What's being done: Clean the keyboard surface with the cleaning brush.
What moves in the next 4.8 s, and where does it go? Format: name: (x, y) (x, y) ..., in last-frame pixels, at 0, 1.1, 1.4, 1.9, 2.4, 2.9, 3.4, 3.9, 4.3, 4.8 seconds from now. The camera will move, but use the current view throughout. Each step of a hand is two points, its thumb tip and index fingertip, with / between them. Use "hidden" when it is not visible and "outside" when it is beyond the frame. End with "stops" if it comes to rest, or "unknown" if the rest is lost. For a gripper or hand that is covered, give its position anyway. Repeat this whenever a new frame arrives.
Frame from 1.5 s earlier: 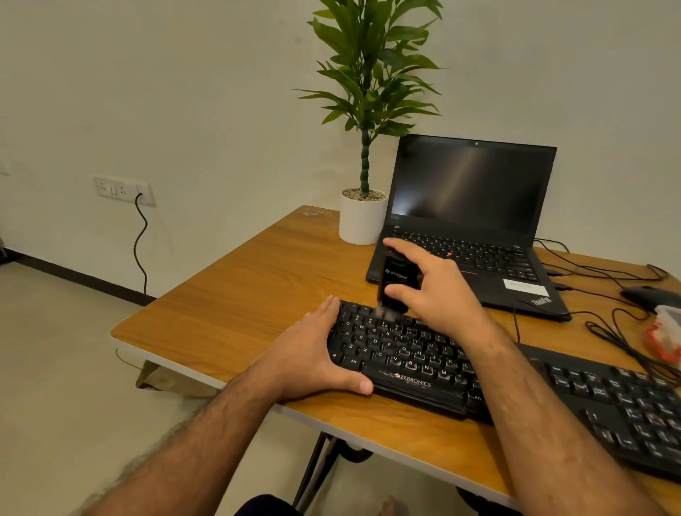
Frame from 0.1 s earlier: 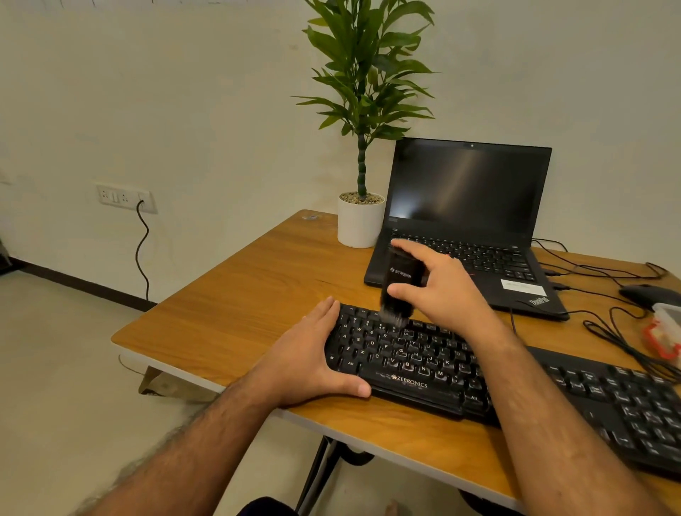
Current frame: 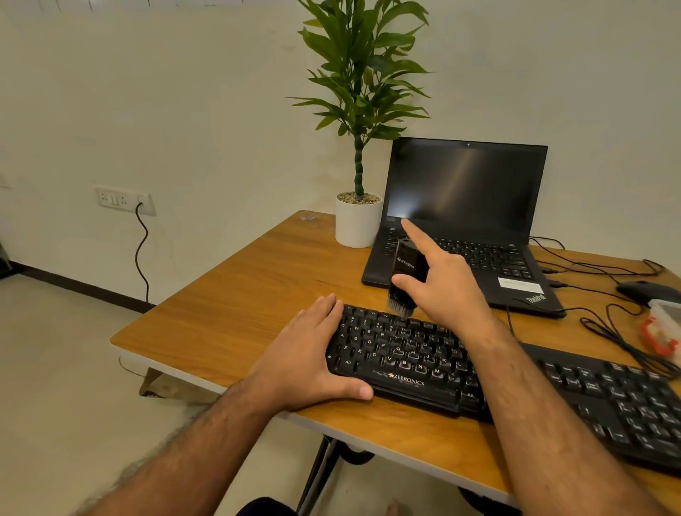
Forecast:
black cleaning brush with grey bristles: (408, 277) (408, 283) (406, 284) (396, 295) (395, 298) (397, 296) (384, 314) (392, 306) (391, 320) (396, 322)
left hand: (377, 394)/(341, 291) (389, 391)/(340, 286) stops
right hand: (393, 275)/(403, 216) (393, 279)/(403, 233) (392, 281)/(401, 233) (386, 289)/(385, 243) (384, 295)/(378, 247) (384, 294)/(377, 245) (376, 310)/(362, 262) (380, 304)/(367, 256) (381, 320)/(360, 277) (383, 321)/(362, 280)

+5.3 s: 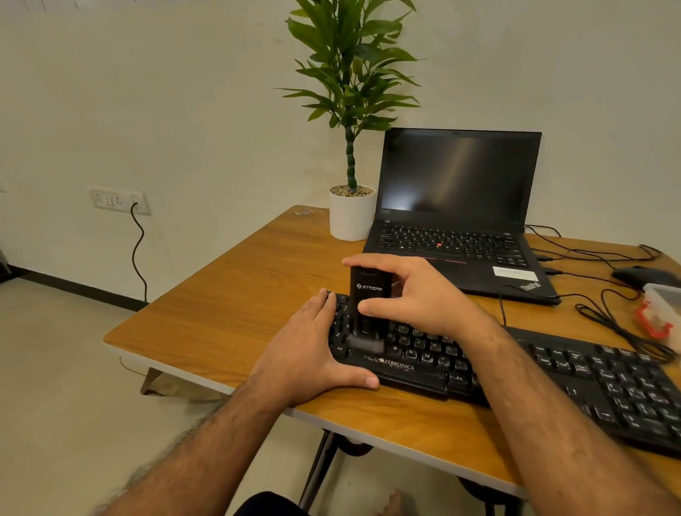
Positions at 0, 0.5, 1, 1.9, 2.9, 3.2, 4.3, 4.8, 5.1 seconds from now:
black cleaning brush with grey bristles: (369, 306) (367, 313) (375, 309) (368, 329) (401, 293) (403, 280) (395, 305) (396, 296) (402, 288)
left hand: (382, 380)/(333, 281) (382, 382)/(338, 283) (382, 384)/(337, 283) (383, 387)/(351, 289) (380, 385)/(337, 286) (403, 384)/(367, 284) (401, 382)/(364, 293) stops
right hand: (360, 304)/(343, 258) (358, 314)/(338, 267) (371, 311)/(349, 263) (362, 327)/(331, 287) (393, 294)/(376, 248) (393, 275)/(387, 231) (386, 306)/(364, 261) (384, 293)/(367, 248) (388, 286)/(373, 242)

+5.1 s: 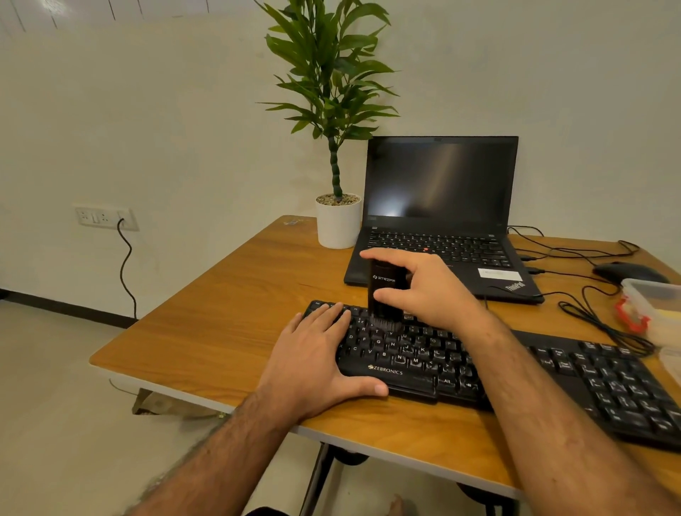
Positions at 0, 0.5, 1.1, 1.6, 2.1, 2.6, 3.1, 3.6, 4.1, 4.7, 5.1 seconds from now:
black cleaning brush with grey bristles: (387, 295) (389, 294) (399, 288) (397, 281) (396, 290) (404, 292) (400, 290) (398, 301) (400, 294) (409, 291) (411, 302)
left hand: (388, 389)/(351, 302) (388, 389)/(352, 301) (388, 390)/(351, 302) (389, 389)/(351, 302) (389, 388)/(352, 301) (388, 389)/(351, 301) (387, 381)/(349, 300) (387, 377)/(349, 301) (387, 378)/(348, 301) (397, 388)/(362, 303) (405, 385)/(367, 302)
right hand: (374, 293)/(357, 250) (379, 291)/(364, 246) (390, 283)/(377, 240) (387, 278)/(381, 233) (384, 285)/(367, 244) (395, 290)/(375, 252) (390, 284)/(373, 246) (388, 299)/(366, 261) (387, 287)/(371, 247) (397, 294)/(384, 241) (398, 306)/(382, 253)

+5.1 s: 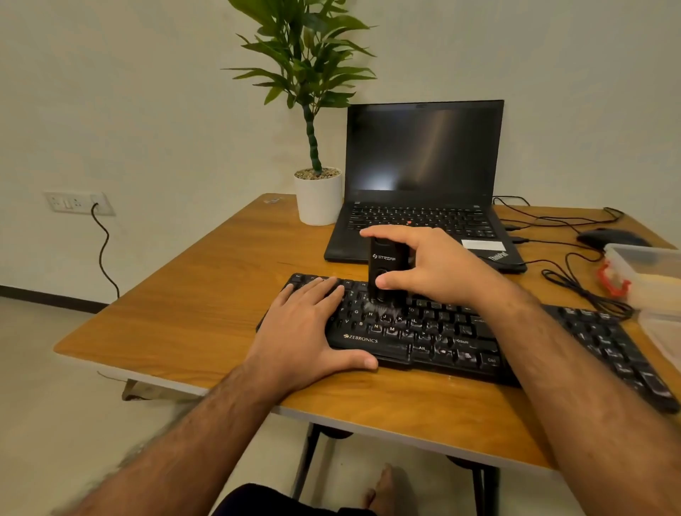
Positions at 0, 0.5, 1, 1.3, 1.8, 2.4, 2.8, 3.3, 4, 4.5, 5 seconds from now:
black cleaning brush with grey bristles: (388, 275) (395, 280) (401, 289) (371, 282) (379, 275) (386, 275) (394, 281) (387, 293) (397, 302) (394, 319) (368, 300)
right hand: (375, 280)/(357, 225) (380, 280)/(363, 229) (388, 288)/(362, 243) (364, 283)/(343, 231) (372, 276)/(353, 224) (379, 278)/(358, 225) (385, 281)/(360, 231) (379, 293)/(350, 249) (394, 301)/(358, 259) (394, 319)/(350, 280) (364, 305)/(336, 251)

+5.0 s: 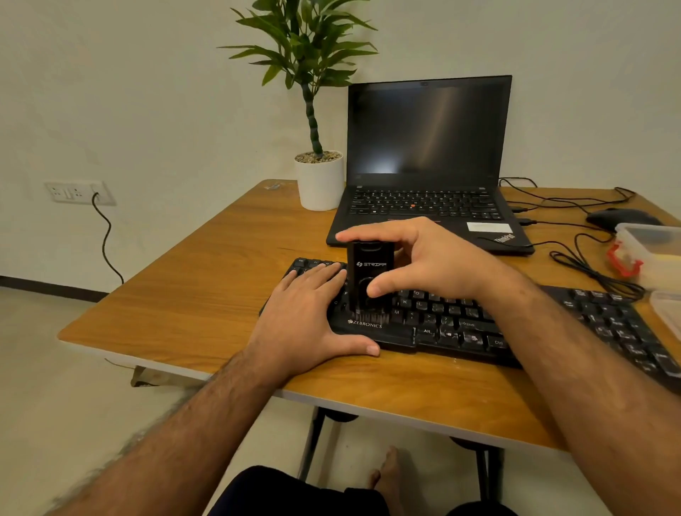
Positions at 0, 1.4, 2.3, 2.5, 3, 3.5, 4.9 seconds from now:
black cleaning brush with grey bristles: (371, 282) (415, 249) (403, 250) (419, 241) (427, 239) (429, 244) (444, 236)
left hand: (382, 345)/(353, 266) (417, 349)/(381, 266) (419, 348)/(381, 266) (418, 347)/(381, 266) (419, 347)/(381, 264) (416, 344)/(378, 263) (431, 343)/(394, 263)
right hand: (368, 287)/(338, 233) (405, 245)/(386, 198) (395, 248)/(379, 199) (410, 234)/(397, 187) (417, 234)/(405, 187) (419, 240)/(403, 193) (432, 234)/(420, 186)

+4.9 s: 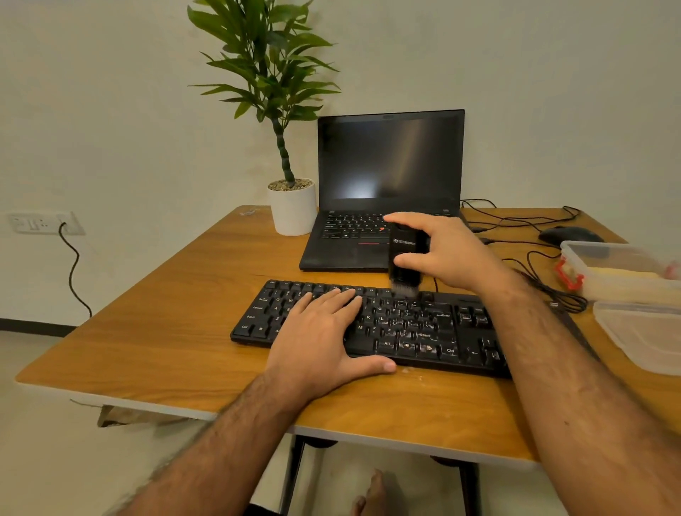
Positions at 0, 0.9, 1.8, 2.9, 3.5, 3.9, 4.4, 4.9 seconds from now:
black cleaning brush with grey bristles: (406, 260) (432, 265) (397, 278) (400, 273) (392, 278) (383, 301) (395, 313) (401, 322)
right hand: (396, 258)/(382, 214) (425, 266)/(397, 229) (390, 279)/(362, 239) (392, 274)/(367, 232) (385, 281)/(359, 236) (377, 302)/(344, 257) (386, 311)/(364, 253) (393, 320)/(369, 265)

